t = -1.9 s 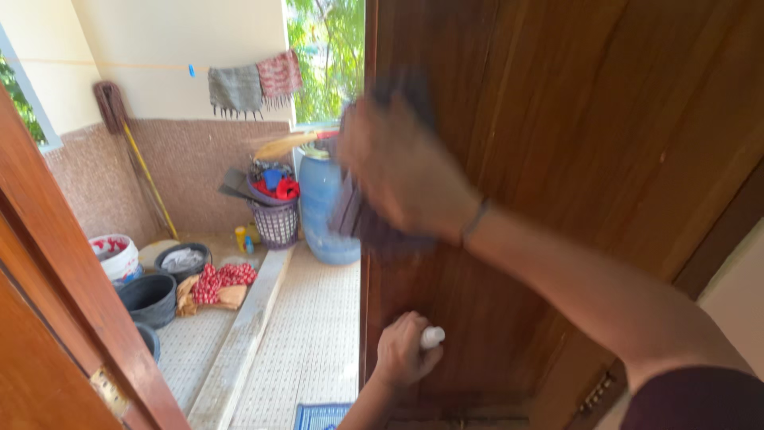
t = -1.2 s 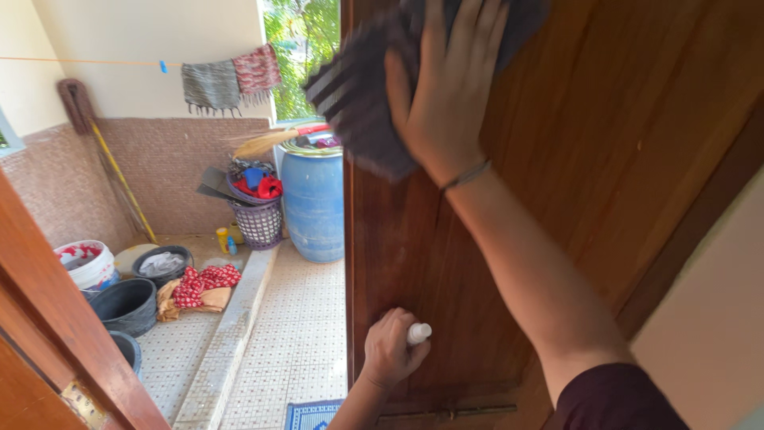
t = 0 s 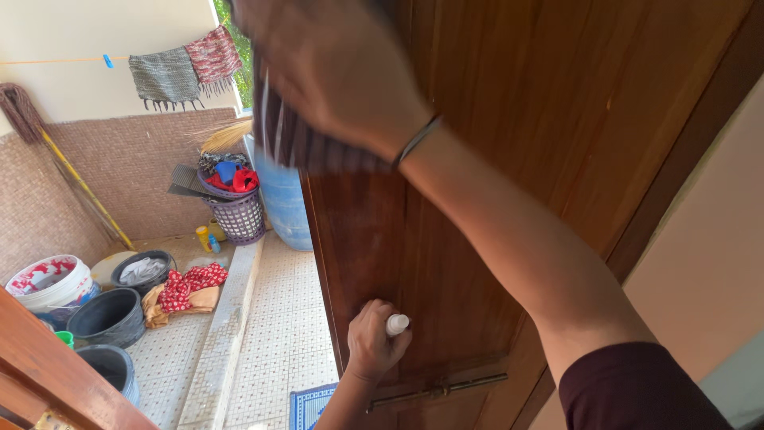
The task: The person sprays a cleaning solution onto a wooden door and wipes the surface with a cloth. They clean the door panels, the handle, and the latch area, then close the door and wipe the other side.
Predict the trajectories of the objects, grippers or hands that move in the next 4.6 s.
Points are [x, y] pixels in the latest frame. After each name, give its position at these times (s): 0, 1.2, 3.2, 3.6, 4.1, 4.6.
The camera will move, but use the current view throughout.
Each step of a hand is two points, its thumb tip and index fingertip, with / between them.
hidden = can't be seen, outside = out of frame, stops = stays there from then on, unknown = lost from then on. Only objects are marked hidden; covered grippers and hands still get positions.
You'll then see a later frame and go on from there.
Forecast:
purple cleaning cloth: [313, 102] [579, 35] [703, 238] [703, 188] [605, 159] [572, 87]
small clear spray bottle with white cap: [393, 327] [420, 320] hidden [407, 323] [402, 342] [410, 353]
left hand: [404, 320]/[393, 311] [432, 309]/[422, 305] [412, 307]/[405, 304] [421, 308]/[409, 308] [414, 323]/[401, 323] [419, 332]/[410, 336]
right hand: [288, 81]/[275, 34] outside [690, 223]/outside [679, 159]/outside [533, 194]/[608, 111] [509, 66]/outside

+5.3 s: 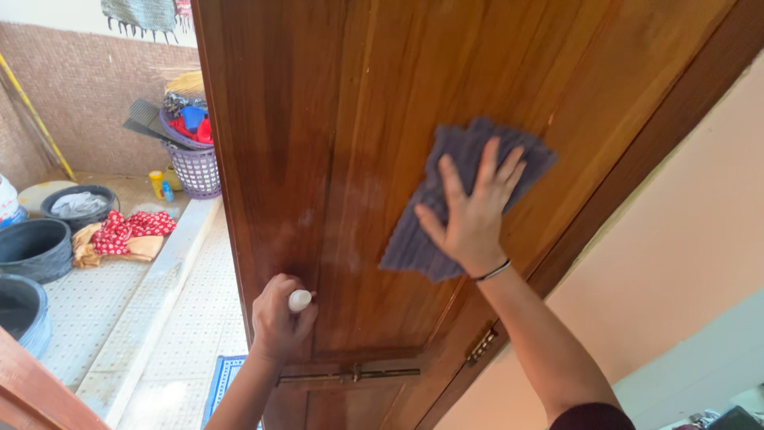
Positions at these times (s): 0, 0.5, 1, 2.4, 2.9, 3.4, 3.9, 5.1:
purple cleaning cloth: [466, 197] [418, 136] [355, 55] [292, 66] [268, 206] [494, 267] [551, 363] [548, 411]
small clear spray bottle with white cap: [297, 303] [298, 306] [293, 306] [289, 337] [272, 331] [268, 314] [320, 303] [499, 308]
left hand: [312, 293]/[299, 287] [314, 296]/[297, 289] [309, 293]/[292, 289] [304, 326]/[292, 322] [289, 321]/[281, 321] [276, 313]/[289, 309] [297, 295]/[327, 292] [526, 310]/[491, 311]

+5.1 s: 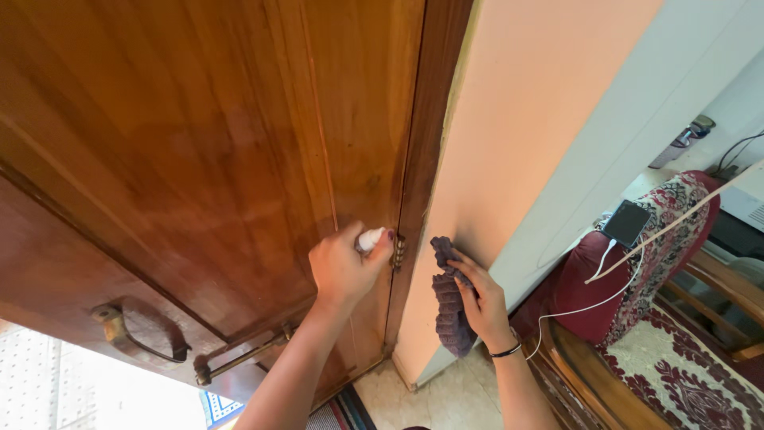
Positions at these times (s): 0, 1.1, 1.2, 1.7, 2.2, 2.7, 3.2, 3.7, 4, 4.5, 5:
purple cleaning cloth: [451, 301] [451, 303] [451, 303] [449, 307] [436, 302] [442, 307] [448, 314] [441, 310] [424, 301] [315, 181] [283, 202]
small clear spray bottle with white cap: [366, 242] [304, 269] [307, 267] [240, 323] [190, 387] [320, 327] [397, 290] [285, 287] [229, 316] [78, 348] [98, 355]
left hand: [390, 232]/[362, 248] [318, 249]/[319, 275] [322, 250]/[321, 273] [250, 302]/[262, 320] [195, 366]/[214, 395] [334, 313]/[329, 332] [422, 286]/[401, 300] [303, 272]/[299, 283] [241, 298]/[235, 323] [96, 323]/[111, 341] [111, 329]/[129, 341]
right hand: [460, 279]/[452, 262] [455, 278]/[449, 263] [455, 277]/[449, 263] [453, 280]/[446, 265] [441, 277]/[434, 263] [449, 280]/[443, 266] [453, 288]/[448, 272] [446, 284]/[441, 270] [428, 275]/[421, 262] [320, 194]/[341, 146] [260, 216]/[276, 174]

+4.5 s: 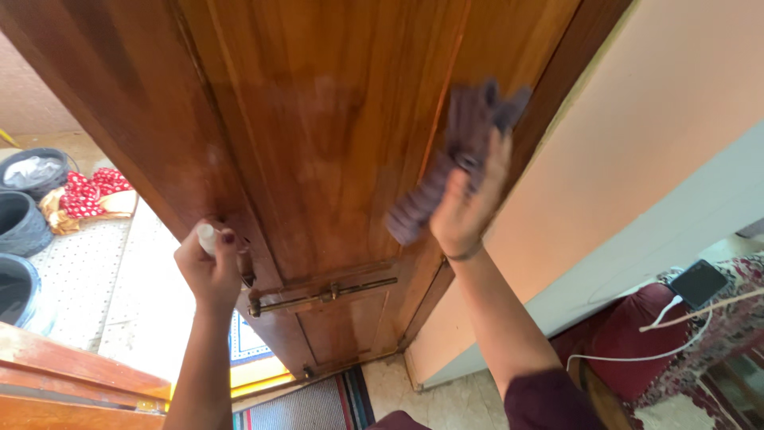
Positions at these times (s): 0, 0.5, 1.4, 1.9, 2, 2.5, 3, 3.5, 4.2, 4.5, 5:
purple cleaning cloth: [457, 158] [404, 170] [484, 109] [518, 54] [512, 76] [452, 211] [536, 47] [549, 93] [476, 211] [469, 213] [560, 102]
small clear spray bottle with white cap: [210, 241] [224, 253] [219, 252] [198, 281] [193, 286] [189, 280] [185, 274] [182, 274] [178, 276] [177, 276] [244, 266]
left hand: [230, 225]/[232, 245] [240, 235]/[245, 250] [236, 233]/[236, 250] [227, 266]/[230, 267] [232, 283]/[232, 278] [220, 275]/[221, 274] [222, 271]/[220, 272] [215, 268]/[217, 271] [208, 271]/[213, 273] [212, 271]/[214, 268] [263, 253]/[264, 260]
right hand: [459, 172]/[494, 132] [377, 177]/[409, 142] [448, 75]/[538, 57] [459, 21]/outside [453, 52]/[584, 33] [442, 195]/[501, 196] outside [543, 68]/[625, 42] [477, 198]/[521, 193] [475, 198]/[515, 198] [551, 72]/[626, 62]

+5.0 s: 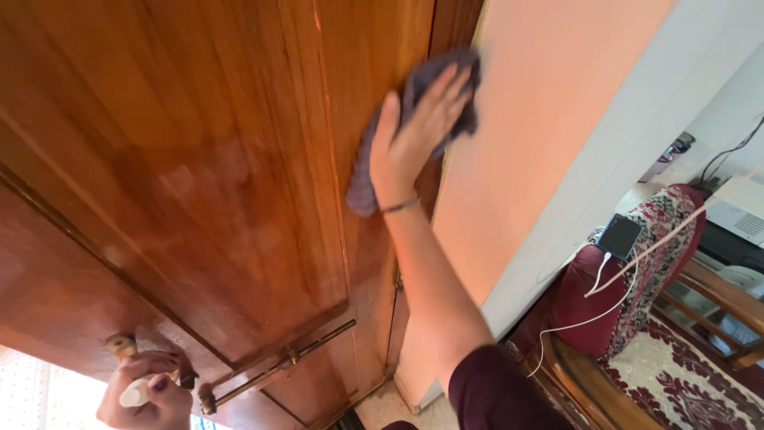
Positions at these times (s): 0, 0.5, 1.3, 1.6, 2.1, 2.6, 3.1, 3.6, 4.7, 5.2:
purple cleaning cloth: [412, 122] [367, 48] [381, 238] [404, 175] [362, 130] [285, 48] [315, 215] [322, 268] [298, 336] [259, 206]
small clear spray bottle with white cap: [137, 394] [153, 400] [146, 389] [154, 395] [164, 405] [168, 394] [167, 395] [164, 399] [166, 413] outside
left hand: [156, 371]/[167, 374] [176, 374]/[173, 376] [165, 364]/[161, 373] [173, 367]/[167, 379] [185, 375]/[175, 381] [188, 363]/[181, 371] [190, 364]/[181, 371] [184, 365]/[174, 379] [188, 382]/[167, 407] [143, 409]/[128, 422]
right hand: [393, 98]/[452, 74] [320, 70]/[319, 1] [354, 250]/[374, 221] [388, 161]/[431, 131] unknown

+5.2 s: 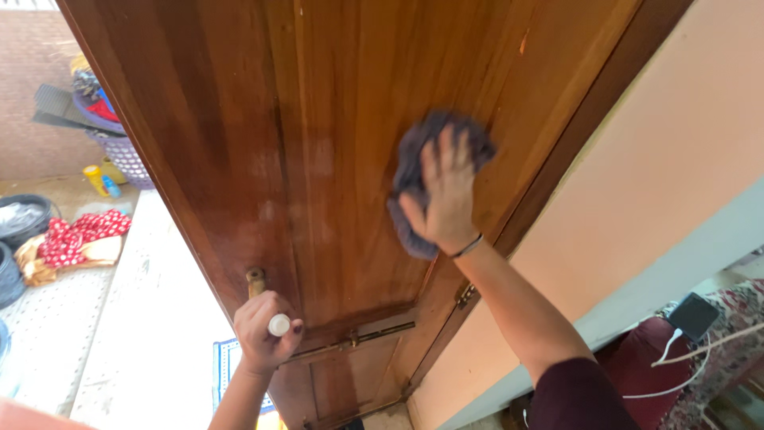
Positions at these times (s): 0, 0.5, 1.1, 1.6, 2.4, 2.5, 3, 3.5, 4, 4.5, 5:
purple cleaning cloth: [436, 177] [349, 89] [320, 226] [331, 312] [270, 152] [250, 149] [229, 277] [297, 298] [312, 318] [262, 229] [246, 261]
small clear spray bottle with white cap: [278, 326] [276, 339] [258, 343] [263, 347] [256, 355] [245, 358] [185, 356] [186, 358] [200, 348] [137, 360] [142, 362]
left hand: [304, 313]/[286, 321] [302, 330]/[282, 330] [286, 342]/[270, 334] [290, 350]/[270, 338] [280, 358]/[263, 350] [269, 360]/[256, 352] [198, 352]/[215, 346] [199, 350]/[214, 351] [212, 338]/[227, 341] [141, 360]/[176, 349] [146, 358]/[178, 351]
right hand: [403, 196]/[428, 148] [316, 39]/[337, 19] [276, 260]/[301, 207] [314, 336]/[319, 305] [241, 173]/[255, 105] [198, 186]/[201, 114] [194, 337]/[173, 284] [271, 350]/[295, 295] [312, 346]/[302, 323] [245, 259]/[253, 220] [208, 288]/[211, 254]

